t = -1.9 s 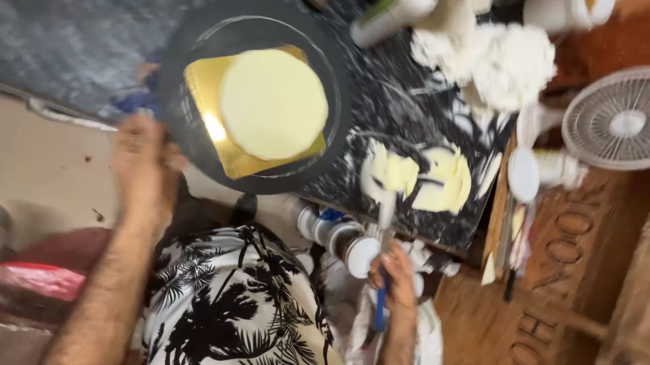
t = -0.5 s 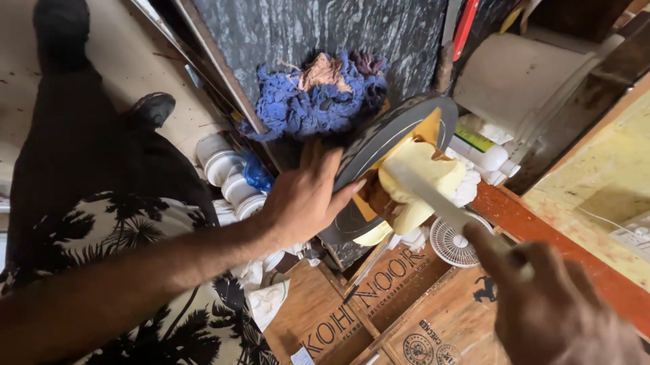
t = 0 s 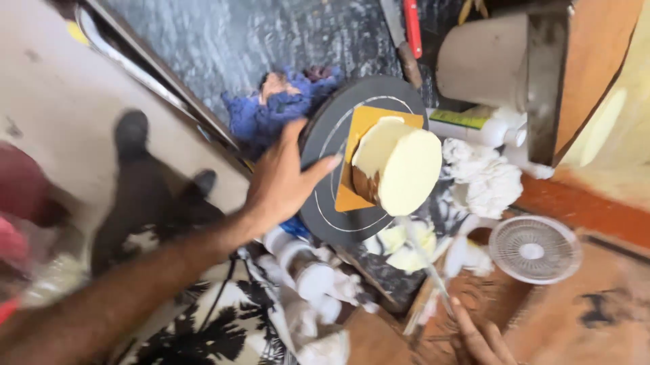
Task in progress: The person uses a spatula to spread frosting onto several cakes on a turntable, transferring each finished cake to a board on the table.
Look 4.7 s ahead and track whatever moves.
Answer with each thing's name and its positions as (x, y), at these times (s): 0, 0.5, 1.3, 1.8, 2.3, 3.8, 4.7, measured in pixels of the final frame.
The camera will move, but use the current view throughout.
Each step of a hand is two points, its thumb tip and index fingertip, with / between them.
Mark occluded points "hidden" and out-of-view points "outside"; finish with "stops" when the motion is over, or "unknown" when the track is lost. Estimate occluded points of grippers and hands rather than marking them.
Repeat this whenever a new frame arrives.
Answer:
blue-handled icing spatula: (437, 281) (375, 283) (349, 294) (481, 250) (439, 194) (386, 317) (352, 295)
dark round cake turntable: (364, 162) (352, 150) (349, 155) (340, 154) (355, 158) (354, 185) (368, 192)
yellow frosted cake on gold board: (396, 164) (366, 144) (362, 149) (373, 159) (389, 171) (359, 178) (380, 187)
left hand: (335, 160)/(306, 124) (321, 193)/(303, 154) (320, 188)/(299, 153) (318, 210)/(309, 200) (326, 205)/(312, 193) (340, 190)/(313, 168) (345, 196)/(318, 173)
right hand: (461, 327)/(453, 300) (369, 295)/(377, 285) (356, 296)/(355, 283) (502, 277)/(499, 251) (478, 221)/(445, 192) (377, 349)/(385, 333) (354, 307)/(354, 291)

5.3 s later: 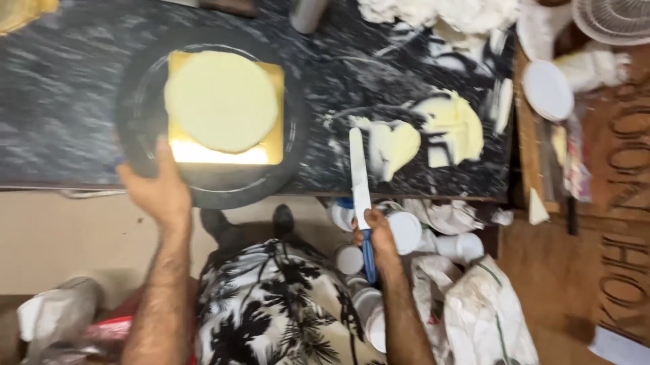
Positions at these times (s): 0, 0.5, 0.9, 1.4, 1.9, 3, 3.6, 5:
blue-handled icing spatula: (363, 206) (442, 192) (417, 216) (325, 73) (245, 78) (472, 172) (417, 200) (323, 32)
dark round cake turntable: (213, 117) (234, 108) (236, 103) (240, 107) (257, 94) (250, 107) (258, 105) (254, 82)
yellow frosted cake on gold board: (221, 103) (248, 89) (254, 83) (254, 108) (273, 91) (267, 104) (274, 91) (260, 86)
left hand: (165, 140)/(139, 140) (180, 133)/(176, 134) (181, 147)/(171, 150) (260, 171)/(260, 168) (266, 164)/(264, 158) (254, 174)/(243, 168) (236, 165)/(226, 156) (265, 132)/(231, 122)
right hand: (365, 213)/(362, 213) (443, 209)/(441, 190) (422, 224)/(412, 211) (368, 81)/(334, 55) (250, 69)/(241, 66) (470, 188)/(474, 175) (421, 206)/(420, 186) (348, 25)/(323, 37)

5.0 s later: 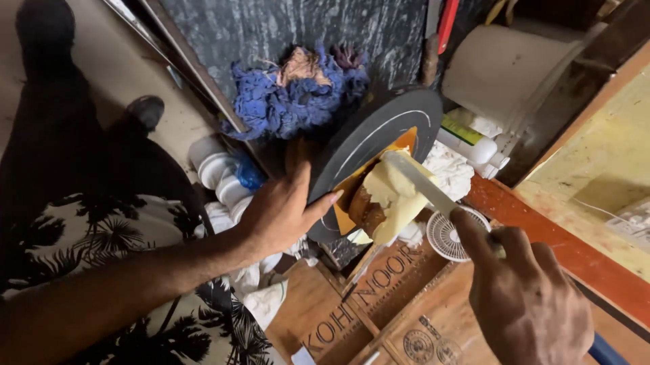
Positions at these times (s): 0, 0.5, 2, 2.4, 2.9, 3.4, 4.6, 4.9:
blue-handled icing spatula: (462, 219) (469, 194) (364, 278) (343, 269) (350, 272) (353, 255) (448, 323) (463, 236)
dark round cake turntable: (374, 164) (379, 145) (362, 220) (362, 220) (358, 215) (380, 208) (364, 174) (373, 168)
yellow frosted cake on gold board: (391, 195) (391, 179) (396, 267) (396, 267) (389, 259) (421, 261) (383, 199) (391, 190)
left hand: (331, 196)/(299, 142) (336, 192)/(314, 166) (194, 222)/(174, 215) (154, 197)/(124, 183) (269, 125)/(261, 111) (259, 111)/(254, 94) (313, 206)/(297, 175) (331, 188)/(315, 160)
right hand: (489, 254)/(459, 221) (497, 235)/(468, 200) (358, 295)/(366, 284) (340, 275)/(347, 269) (345, 282)/(353, 273) (343, 266)/(355, 255) (456, 338)/(455, 310) (506, 285)/(492, 246)

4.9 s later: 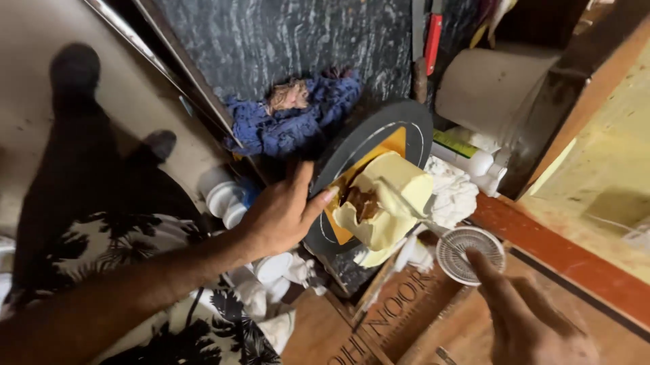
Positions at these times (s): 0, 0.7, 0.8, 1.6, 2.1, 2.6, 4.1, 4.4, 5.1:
blue-handled icing spatula: (454, 246) (459, 202) (446, 213) (434, 238) (452, 203) (465, 203) (471, 321) (345, 269) (358, 266)
dark round cake turntable: (370, 177) (380, 171) (384, 167) (385, 160) (387, 165) (382, 168) (391, 194) (412, 230) (426, 202)
yellow frosted cake on gold board: (386, 200) (390, 199) (393, 193) (400, 178) (406, 183) (403, 186) (417, 206) (454, 257) (474, 241)
left hand: (328, 193)/(314, 166) (346, 184)/(330, 161) (356, 170)/(340, 152) (364, 152)/(344, 129) (347, 174)/(334, 165) (338, 188)/(326, 172) (342, 213)/(332, 156) (341, 197)/(348, 173) (337, 153)/(317, 123)
right hand: (496, 296)/(482, 256) (488, 243)/(459, 208) (488, 249)/(452, 216) (460, 259)/(431, 227) (493, 238)/(457, 206) (500, 241)/(463, 205) (452, 341)/(476, 317) (323, 287)/(348, 273) (359, 272)/(375, 247)

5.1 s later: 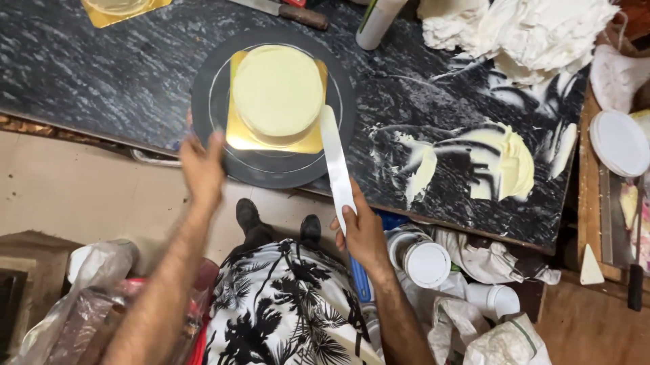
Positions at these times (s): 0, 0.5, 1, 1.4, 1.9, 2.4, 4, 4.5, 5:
blue-handled icing spatula: (343, 203) (339, 212) (333, 200) (335, 205) (362, 217) (360, 145) hidden hidden hidden
dark round cake turntable: (273, 106) (271, 104) (279, 110) (279, 111) (287, 113) (276, 112) (330, 100) stops
yellow frosted cake on gold board: (277, 93) (275, 94) (275, 96) (288, 96) (284, 104) (262, 105) (14, 54) stops
left hand: (227, 138)/(209, 135) (246, 188)/(228, 162) (249, 187)/(238, 165) (240, 175)/(242, 171) (268, 186)/(255, 167) (244, 159)/(234, 155) outside outside outside
right hand: (346, 207)/(351, 177) (339, 221)/(347, 193) (335, 225)/(347, 190) (333, 225)/(349, 192) (369, 246)/(380, 215) (341, 166)/(376, 126) unknown

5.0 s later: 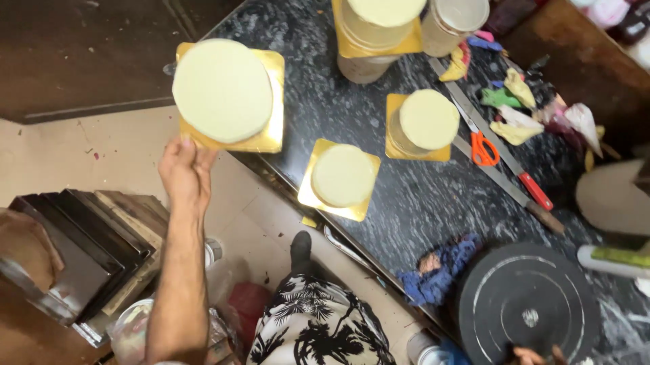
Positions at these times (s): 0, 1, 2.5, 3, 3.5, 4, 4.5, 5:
blue-handled icing spatula: hidden outside outside outside (558, 339) outside (529, 361) outside
dark round cake turntable: (528, 314) (502, 268) (503, 280) (503, 288) stops
yellow frosted cake on gold board: (224, 93) (507, 266) (522, 277) (514, 278) (515, 284) (513, 290) (509, 287) (511, 285)
left hand: (186, 142)/(194, 134) (455, 253)/(435, 223) (423, 263)/(414, 247) (462, 289)/(487, 218) (467, 294)/(501, 219) (466, 310)/(493, 231) (471, 311)/(481, 233) (463, 310)/(464, 239)
right hand: (518, 346)/(544, 339) outside outside outside (543, 342)/(577, 335) outside (493, 352)/(542, 362) (505, 359)/outside

